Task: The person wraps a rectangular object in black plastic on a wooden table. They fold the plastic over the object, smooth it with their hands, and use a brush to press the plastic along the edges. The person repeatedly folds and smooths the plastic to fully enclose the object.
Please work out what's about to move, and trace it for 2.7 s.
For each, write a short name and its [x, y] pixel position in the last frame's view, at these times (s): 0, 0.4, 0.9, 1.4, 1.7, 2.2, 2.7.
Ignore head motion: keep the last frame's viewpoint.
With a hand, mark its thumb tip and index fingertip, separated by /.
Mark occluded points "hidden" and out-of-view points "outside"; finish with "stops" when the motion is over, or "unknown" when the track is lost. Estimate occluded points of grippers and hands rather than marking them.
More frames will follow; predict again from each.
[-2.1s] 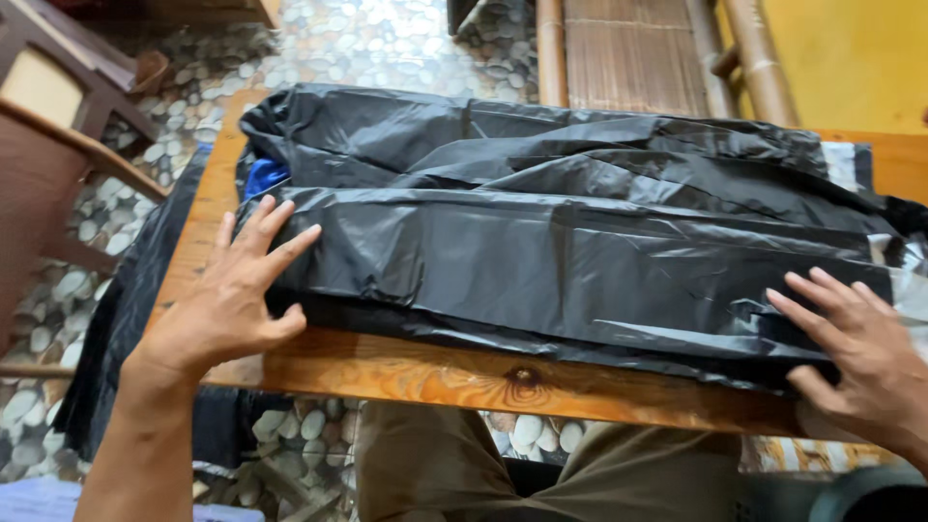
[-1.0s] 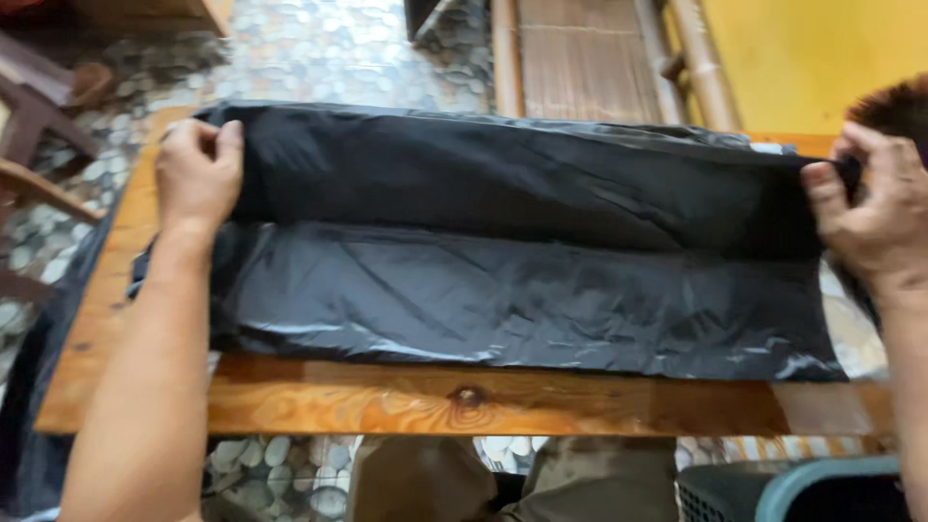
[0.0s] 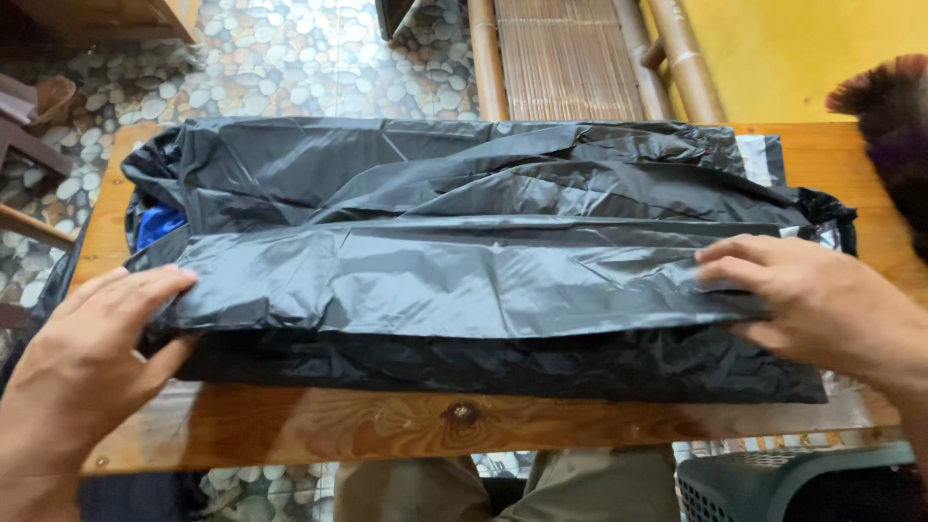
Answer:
left hand: [195, 346]/[195, 283] [298, 316]/[340, 280] [289, 338]/[340, 297] [359, 372]/[324, 285] [328, 304]/[303, 259] [438, 241]/[398, 181] [427, 226]/[421, 207]
right hand: [729, 339]/[698, 284] [641, 318]/[598, 270] [589, 244]/[596, 229] [591, 239]/[612, 231] [596, 214]/[611, 190] [517, 213]/[521, 133] [592, 198]/[599, 167]

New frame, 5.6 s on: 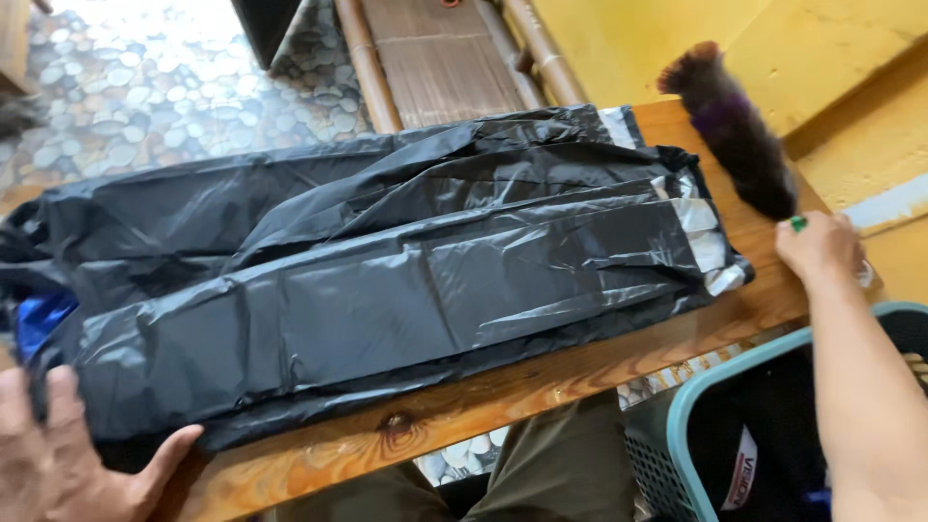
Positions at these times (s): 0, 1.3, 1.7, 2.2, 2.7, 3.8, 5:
feather duster with green handle: [747, 149] [179, 473] [179, 444] [734, 240] [766, 233] [176, 472] [728, 221]
left hand: [198, 435]/[71, 374] [166, 447]/[115, 419] [114, 417]/[81, 354] [223, 370]/[157, 327] [221, 369]/[154, 327] [131, 376]/[16, 366] [194, 370]/[117, 340]
right hand: [782, 224]/[803, 229] outside/[355, 463] outside/[337, 455] [719, 358]/[732, 314] [729, 348]/[745, 304] [366, 485]/[342, 423] [742, 335]/[744, 301]

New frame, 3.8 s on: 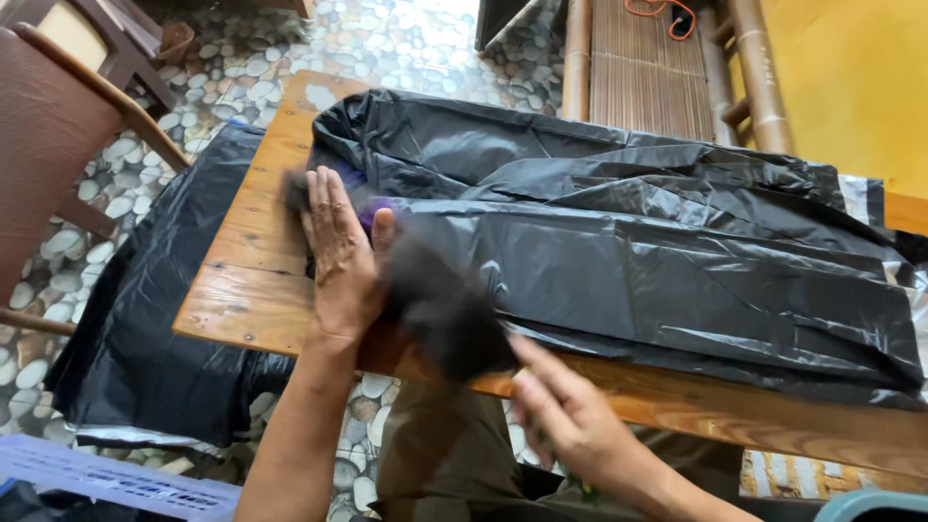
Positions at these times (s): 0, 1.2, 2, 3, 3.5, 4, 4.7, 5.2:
black plastic sheet with silver trim: [594, 232] [594, 232] [594, 232] [594, 232] [594, 232] [640, 239] [613, 241] [601, 230]
feather duster with green handle: [428, 297] outside [594, 268] outside outside stops
left hand: [393, 224]/[335, 183] [408, 247]/[368, 202] [392, 233]/[367, 194] [396, 244]/[368, 192] [315, 239]/[327, 229] [358, 238]/[379, 219] [388, 144]/[358, 171] [402, 148]/[379, 125]
right hand: [525, 393]/[516, 338] outside [635, 432]/[620, 373] outside outside [856, 389]/[855, 327] [884, 255]/outside [764, 245]/[762, 208]

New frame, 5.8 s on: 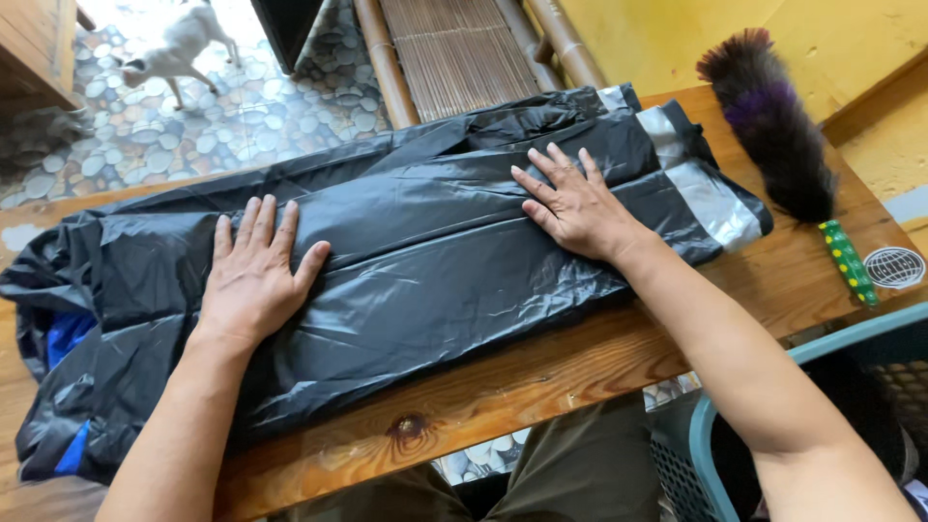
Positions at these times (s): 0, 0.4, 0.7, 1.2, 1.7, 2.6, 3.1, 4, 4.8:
left hand: [330, 254]/[297, 219] [323, 259]/[289, 218] [296, 268]/[248, 222] [293, 269]/[244, 224] stops
right hand: [526, 216]/[516, 182] [547, 210]/[542, 172] [573, 194]/[573, 158] [673, 147]/[681, 126] [652, 126]/[654, 134] [726, 61]/[697, 68] [723, 108]/[722, 72] [709, 114]/[697, 112] [690, 129]/[693, 131]

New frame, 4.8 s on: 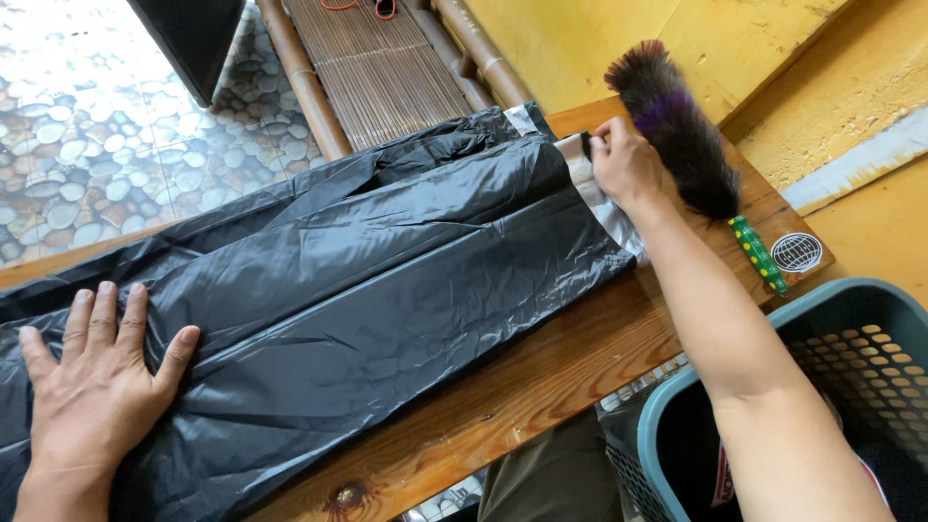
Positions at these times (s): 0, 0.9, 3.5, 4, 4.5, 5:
feather duster with green handle: [684, 145] [684, 145] [552, 219] outside [109, 511] [526, 307]
left hand: [200, 339]/[138, 297] [196, 343]/[135, 301] [38, 458]/outside [39, 445]/[10, 404] [52, 432]/[16, 388] [42, 445]/[7, 397]
right hand: [601, 141]/[605, 142] [605, 148]/[605, 140] [590, 267]/[593, 317] outside [332, 504]/outside [532, 399]/[516, 409]

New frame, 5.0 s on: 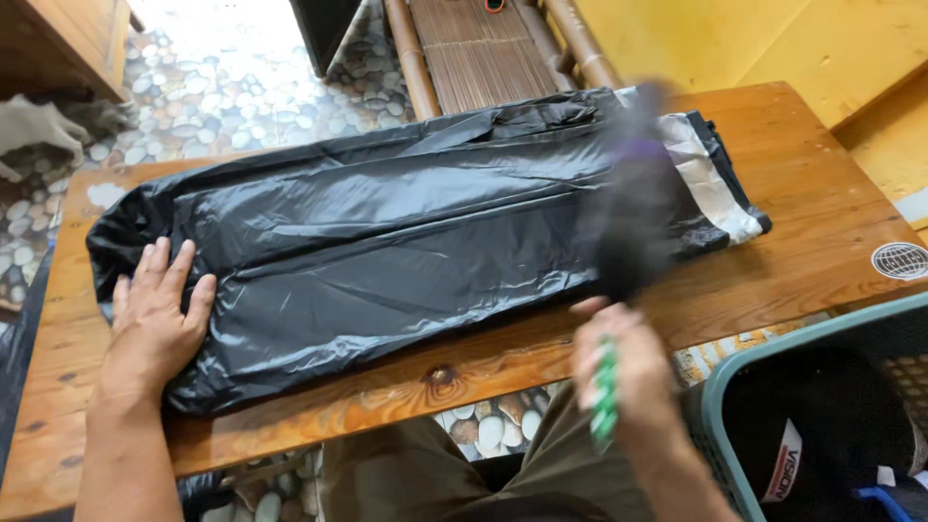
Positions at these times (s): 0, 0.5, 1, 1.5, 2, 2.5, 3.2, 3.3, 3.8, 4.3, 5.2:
black plastic sheet with silver trim: [420, 232] [420, 232] [420, 232] [420, 232] [429, 234] [429, 234] [429, 230] [433, 230] [429, 227] [432, 229] [447, 264]
feather duster with green handle: [634, 210] [695, 200] [779, 118] [787, 134] [744, 110] stops
left hand: [213, 294]/[193, 255] [211, 297]/[190, 259] [215, 294]/[193, 254] [198, 293]/[162, 248] [187, 319]/[119, 287] [182, 338]/[93, 328] [151, 318]/[73, 313] [147, 314]/[67, 311] [173, 225]/[72, 220] [179, 214]/[100, 213] [208, 226]/[189, 223]
right hand: [610, 324]/[594, 331] [699, 288]/[679, 285] [786, 183]/[781, 200] [805, 212]/[837, 207] [671, 215]/[674, 173] [621, 184]/[628, 140] [587, 170]/[594, 126] [592, 178]/[597, 131] [587, 149]/[601, 99] [573, 126]/[583, 106] [604, 208]/[609, 158]

